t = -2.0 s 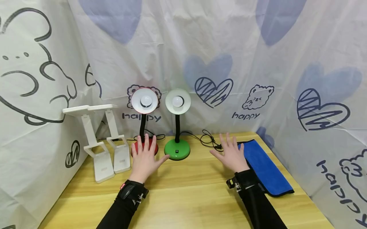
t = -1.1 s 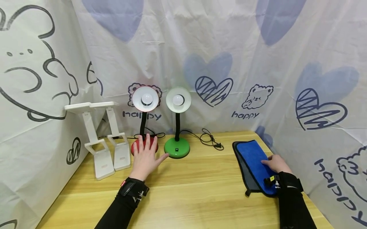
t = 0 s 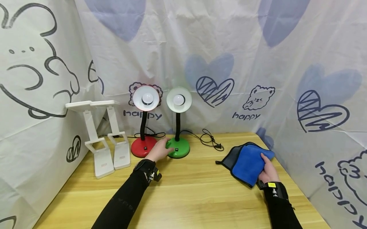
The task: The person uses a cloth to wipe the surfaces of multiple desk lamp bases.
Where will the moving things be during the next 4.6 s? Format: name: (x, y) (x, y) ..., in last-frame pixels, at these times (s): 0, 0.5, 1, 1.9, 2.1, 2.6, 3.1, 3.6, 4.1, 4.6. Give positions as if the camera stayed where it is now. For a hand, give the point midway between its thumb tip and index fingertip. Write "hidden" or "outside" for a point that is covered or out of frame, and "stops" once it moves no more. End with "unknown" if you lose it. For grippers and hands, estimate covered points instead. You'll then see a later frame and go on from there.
blue and grey cleaning cloth: (248, 164) (249, 163) (248, 163) (248, 163) (248, 163) (248, 163) (248, 163) (244, 157) (205, 161) (197, 156)
green desk lamp: (178, 128) (178, 129) (180, 134) (182, 143) (182, 143) (179, 144) stops
left hand: (170, 143) (173, 147) (177, 159) (179, 154) (182, 154) (178, 157) (175, 161) stops
right hand: (260, 156) (265, 155) (265, 156) (265, 156) (265, 156) (266, 156) (266, 156) (254, 143) (199, 170) (183, 168)

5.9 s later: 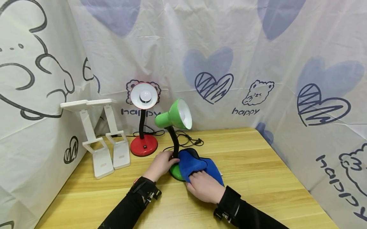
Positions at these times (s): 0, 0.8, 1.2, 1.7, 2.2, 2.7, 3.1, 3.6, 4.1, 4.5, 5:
blue and grey cleaning cloth: (199, 166) (196, 151) (198, 162) (198, 166) (196, 154) (197, 154) (198, 166) (197, 159) (195, 150) (197, 157) (196, 168)
right hand: (187, 184) (180, 163) (186, 180) (186, 186) (182, 169) (183, 171) (190, 185) (187, 176) (183, 164) (185, 174) (188, 188)

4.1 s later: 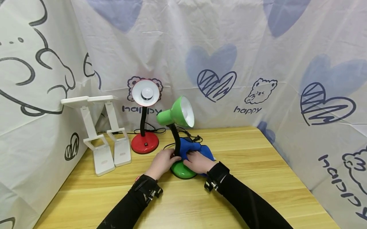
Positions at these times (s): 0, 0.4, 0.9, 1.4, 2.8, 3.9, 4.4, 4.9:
blue and grey cleaning cloth: (197, 148) (198, 155) (198, 167) (192, 167) (190, 148) (205, 173) (203, 159) (189, 148)
right hand: (184, 162) (186, 172) (190, 187) (179, 186) (177, 148) (195, 176) (192, 153) (179, 145)

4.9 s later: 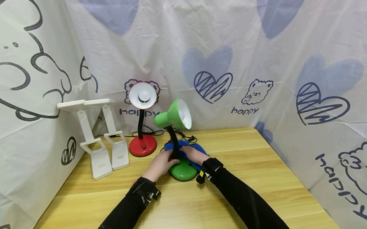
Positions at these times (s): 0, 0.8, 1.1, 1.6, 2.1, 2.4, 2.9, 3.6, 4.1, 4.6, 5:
blue and grey cleaning cloth: (187, 150) (203, 160) (203, 165) (195, 170) (191, 168) (191, 169) (197, 167) (187, 154) (184, 155) (201, 163) (206, 177)
right hand: (177, 147) (193, 163) (197, 181) (188, 190) (174, 180) (176, 181) (193, 167) (179, 152) (174, 150) (195, 156) (201, 172)

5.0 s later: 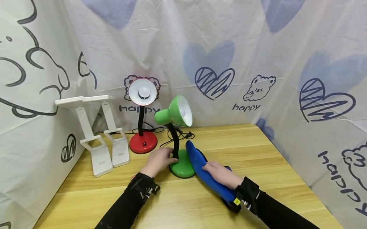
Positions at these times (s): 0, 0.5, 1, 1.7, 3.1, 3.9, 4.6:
blue and grey cleaning cloth: (208, 175) (199, 160) (185, 153) (203, 160) (187, 167) (206, 162) (186, 169)
right hand: (202, 169) (191, 151) (172, 149) (196, 157) (174, 179) (201, 171) (174, 178)

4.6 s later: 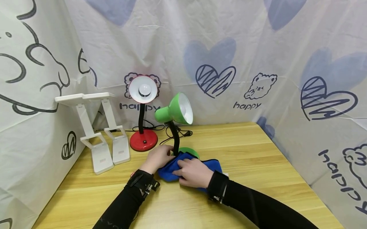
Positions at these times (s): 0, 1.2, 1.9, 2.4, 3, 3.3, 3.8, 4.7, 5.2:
blue and grey cleaning cloth: (186, 167) (198, 157) (202, 156) (232, 150) (243, 158) (244, 158) (249, 158) (259, 156) (261, 156)
green desk lamp: (177, 137) (177, 138) (176, 137) (177, 137) (177, 137) (181, 135) (183, 133) (220, 118) (222, 117)
left hand: (174, 155) (175, 157) (174, 157) (174, 157) (176, 155) (180, 151) (178, 163) (212, 146) (218, 150)
right hand: (174, 176) (187, 152) (196, 153) (241, 138) (258, 146) (261, 146) (269, 147) (281, 150) (282, 150)

